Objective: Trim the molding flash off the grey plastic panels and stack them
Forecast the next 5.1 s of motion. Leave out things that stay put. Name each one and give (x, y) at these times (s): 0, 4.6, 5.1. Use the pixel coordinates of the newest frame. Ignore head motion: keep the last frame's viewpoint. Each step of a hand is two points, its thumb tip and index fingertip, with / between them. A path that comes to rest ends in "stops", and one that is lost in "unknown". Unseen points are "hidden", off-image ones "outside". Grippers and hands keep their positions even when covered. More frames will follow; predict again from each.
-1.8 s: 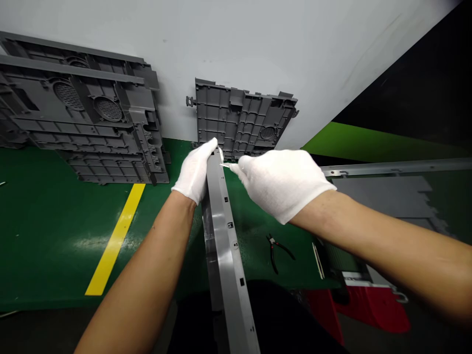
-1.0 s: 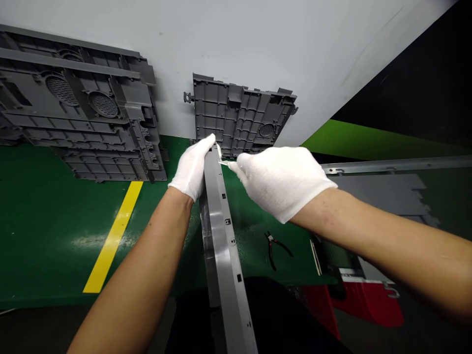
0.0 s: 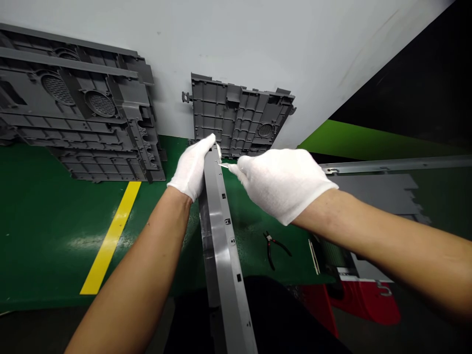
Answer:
grey plastic panel with vents: (223, 245) (65, 138) (65, 138)
white trimming knife: (232, 168) hidden (288, 232)

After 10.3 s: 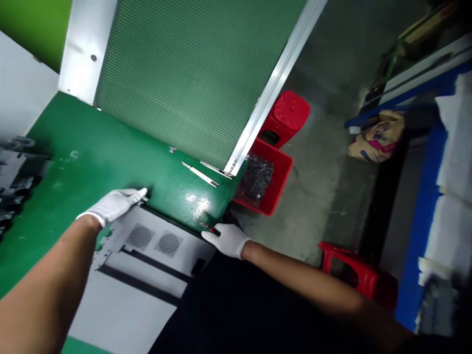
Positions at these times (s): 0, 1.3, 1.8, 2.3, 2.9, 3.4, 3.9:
grey plastic panel with vents: hidden (137, 273) (136, 275) (136, 275) (135, 276) (133, 274) (102, 277)
red and black side cutters: (209, 229) (151, 209) (150, 208) (150, 208) (149, 208) (149, 207) (207, 211)
right hand: (204, 233)/(214, 238) (141, 213)/(165, 217) (143, 212)/(164, 216) (140, 211)/(164, 215) (138, 211)/(163, 219) (137, 211)/(161, 216) (208, 208)/(210, 227)

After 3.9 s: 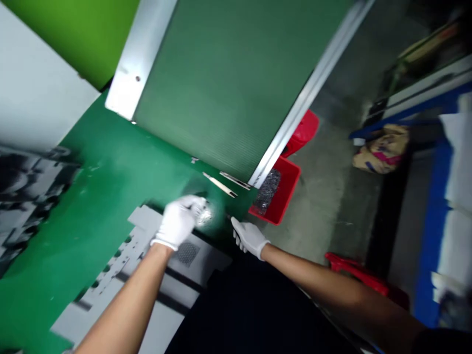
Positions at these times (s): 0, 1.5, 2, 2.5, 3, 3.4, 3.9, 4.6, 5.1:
grey plastic panel with vents: (147, 285) hidden (169, 290) (175, 282) (171, 289) (171, 290) (171, 292) (171, 291) (166, 287)
red and black side cutters: (232, 220) (238, 239) (223, 231) (219, 233) (220, 234) (219, 234) (220, 232) (217, 233) (238, 230)
right hand: (233, 217)/(234, 237) (242, 243)/(251, 254) (223, 236)/(232, 238) (219, 240)/(229, 237) (219, 241)/(229, 238) (219, 242)/(227, 239) (217, 241)/(228, 237) (215, 240)/(226, 237) (237, 235)/(243, 244)

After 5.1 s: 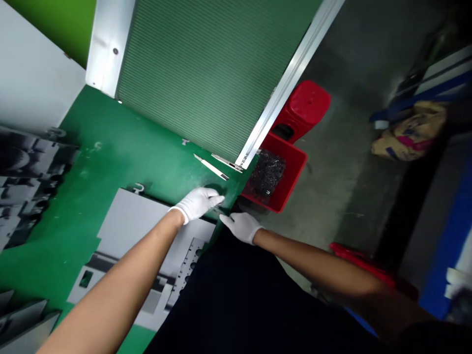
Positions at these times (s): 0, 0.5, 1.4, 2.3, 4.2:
grey plastic panel with vents: (142, 258) (142, 256) (132, 255) (129, 255) (134, 248)
red and black side cutters: (223, 212) (215, 218) (150, 202) (149, 203) (150, 197)
left hand: (226, 199)/(217, 206) (154, 181)/(148, 186) (142, 187)/(131, 196) (135, 184)/(128, 196) (139, 181)/(137, 191)
right hand: (220, 216)/(230, 226) (214, 217)/(223, 228) (139, 204)/(161, 210) (134, 205)/(158, 206) (138, 201)/(157, 202)

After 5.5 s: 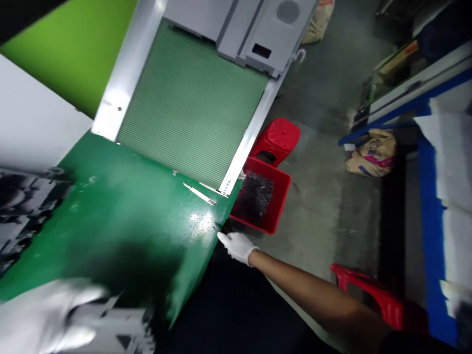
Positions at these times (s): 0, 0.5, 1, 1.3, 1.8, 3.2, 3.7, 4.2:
white trimming knife: (200, 194) (188, 193) (186, 210) (124, 341) outside hidden hidden hidden
red and black side cutters: (220, 230) (178, 240) stops
right hand: (219, 234)/(223, 248) (170, 216)/(179, 205) (181, 225)/(178, 225) outside unknown

